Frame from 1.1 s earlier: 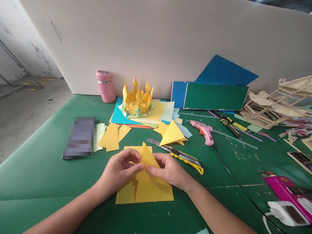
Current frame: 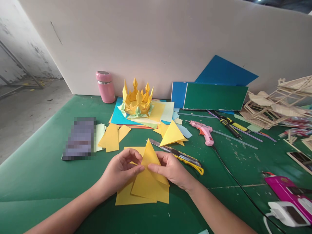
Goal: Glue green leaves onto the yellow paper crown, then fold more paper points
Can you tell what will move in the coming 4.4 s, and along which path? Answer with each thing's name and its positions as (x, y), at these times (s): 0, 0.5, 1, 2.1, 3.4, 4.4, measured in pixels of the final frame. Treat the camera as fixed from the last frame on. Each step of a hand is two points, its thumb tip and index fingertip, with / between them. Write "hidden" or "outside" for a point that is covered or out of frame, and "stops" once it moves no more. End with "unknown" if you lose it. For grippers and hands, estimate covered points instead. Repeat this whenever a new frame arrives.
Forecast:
yellow paper sheet: (150, 174) (150, 174) (151, 181) (152, 190) (136, 161) (136, 159)
left hand: (147, 167)/(139, 162) (147, 167)/(140, 161) (146, 171)/(152, 160) (145, 181)/(153, 151) (132, 153)/(133, 133) (131, 146)/(131, 139)
right hand: (147, 166)/(144, 161) (148, 166)/(145, 161) (152, 155)/(153, 161) (151, 155)/(153, 161) (150, 158)/(156, 164) (155, 153)/(158, 159)

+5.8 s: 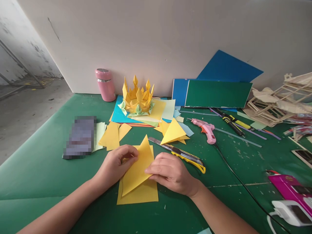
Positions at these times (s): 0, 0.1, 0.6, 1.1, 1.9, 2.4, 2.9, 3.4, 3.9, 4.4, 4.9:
left hand: (138, 156)/(136, 158) (137, 157)/(139, 159) (132, 159)/(141, 164) (135, 159)/(139, 163) (133, 162)/(141, 161) (136, 164)/(143, 163) (134, 160)/(144, 162) (135, 160)/(144, 162) (135, 163)/(145, 161) stops
right hand: (149, 176)/(143, 175) (147, 175)/(143, 176) (150, 166)/(148, 168) (150, 161)/(156, 168) (147, 159)/(155, 163) (147, 159)/(155, 163) (148, 159)/(155, 163) (148, 158)/(155, 163) (149, 158)/(154, 162) (159, 164)/(151, 168) (157, 165)/(147, 169)

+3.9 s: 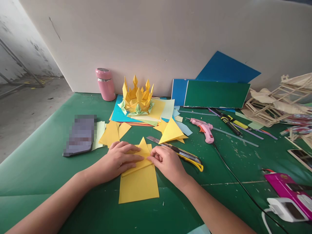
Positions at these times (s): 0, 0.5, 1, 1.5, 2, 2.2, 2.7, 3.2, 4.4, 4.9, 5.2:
yellow utility knife: (179, 153) (179, 153) (179, 153) (179, 153) (179, 153) (179, 153) (176, 150) (172, 151) (177, 159) (177, 161) (173, 163)
left hand: (135, 162)/(144, 160) (135, 162)/(143, 161) (136, 163)/(144, 161) (136, 163)/(142, 163) (136, 162)/(142, 163) (136, 163)/(143, 162) (138, 170)/(144, 159) (137, 169)/(145, 165) (135, 160)/(144, 159) stops
right hand: (149, 157)/(153, 160) (158, 162)/(150, 167) (156, 163)/(146, 167) (146, 173)/(133, 172) (136, 179)/(123, 178) (150, 165)/(143, 171) (173, 150)/(174, 152) (171, 152)/(166, 149) (163, 161)/(156, 161) (163, 162)/(156, 162) (158, 164)/(152, 161)

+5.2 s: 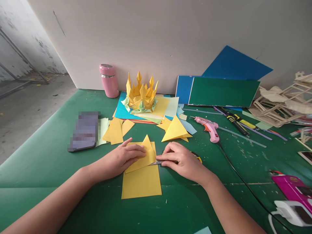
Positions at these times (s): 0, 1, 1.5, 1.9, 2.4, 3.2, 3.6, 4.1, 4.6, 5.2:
yellow paper sheet: (144, 157) (143, 157) (143, 156) (144, 156) (144, 156) (144, 156) (144, 156) (144, 156) (145, 155) (150, 158)
yellow paper sheet: (141, 176) (141, 176) (141, 176) (141, 176) (141, 176) (141, 176) (141, 176) (141, 176) (136, 176) (135, 179)
yellow utility knife: (176, 161) (172, 163) (168, 165) (166, 165) (165, 166) (164, 167) (164, 169) (159, 173) (165, 172) (167, 174)
left hand: (138, 157)/(146, 157) (137, 156)/(147, 157) (137, 156)/(147, 157) (137, 156)/(147, 158) (138, 156)/(147, 158) (131, 161)/(143, 164) (130, 160)/(144, 163) (130, 160)/(143, 164) (139, 166)/(146, 156) (136, 163)/(150, 158)
right hand: (162, 162)/(155, 159) (158, 164)/(152, 165) (156, 166)/(150, 166) (154, 167)/(149, 168) (153, 167)/(146, 168) (153, 169)/(147, 169) (153, 170)/(147, 169) (152, 176)/(145, 174) (162, 154)/(155, 154) (160, 156)/(149, 145)

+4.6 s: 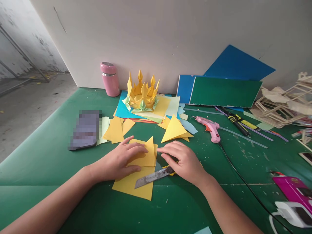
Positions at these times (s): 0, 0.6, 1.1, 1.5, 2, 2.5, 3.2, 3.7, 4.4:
yellow paper sheet: (146, 154) (151, 157) (154, 150) (177, 129) (182, 128) stops
yellow paper sheet: (136, 175) (136, 178) (138, 169) stops
yellow utility knife: (166, 172) (168, 174) (168, 174) (168, 174) (169, 173) (168, 175) (175, 159) (188, 157) (188, 148)
yellow paper strip: (141, 161) (141, 162) (131, 152) (115, 129) (114, 128) (112, 126) (114, 125) (112, 125) (111, 132)
left hand: (139, 166)/(146, 155) (137, 163)/(151, 157) (135, 150)/(139, 151) (119, 135)/(123, 129) (134, 147)/(139, 137) (137, 150)/(129, 131) (134, 146)/(123, 128) (133, 145)/(123, 128) (142, 159)/(142, 137)
right hand: (163, 153)/(156, 154) (160, 155)/(150, 144) (171, 147)/(167, 149) (189, 134)/(187, 129) (159, 178)/(160, 165) (160, 167)/(160, 163) (174, 164)/(169, 158) (187, 161)/(172, 149) (161, 157)/(156, 147)

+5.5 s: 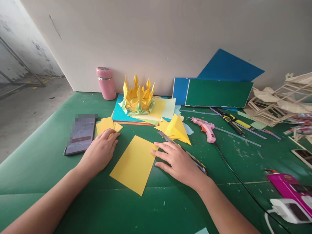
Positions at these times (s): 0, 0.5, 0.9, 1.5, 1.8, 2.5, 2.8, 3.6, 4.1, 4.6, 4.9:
yellow paper sheet: (135, 164) (135, 164) (140, 164) (142, 156) (147, 159) (150, 176) (150, 164) (152, 165) (152, 164) (151, 165) (152, 168)
left hand: (116, 140)/(121, 135) (135, 155)/(135, 139) (139, 159)/(143, 142) (139, 151)/(138, 142) (137, 143)/(140, 147) (148, 159)/(143, 158) (147, 155)/(136, 147) (147, 158)/(138, 151) (148, 159)/(140, 154) (146, 160)/(148, 157) (146, 163)/(150, 155)
right hand: (156, 162)/(149, 153) (155, 163)/(150, 153) (154, 161)/(146, 150) (159, 156)/(152, 139) (155, 163)/(145, 145) (145, 168)/(152, 171) (150, 153)/(149, 156) (149, 156)/(149, 154) (150, 156)/(149, 154) (151, 155)/(152, 156) (153, 149)/(158, 158)

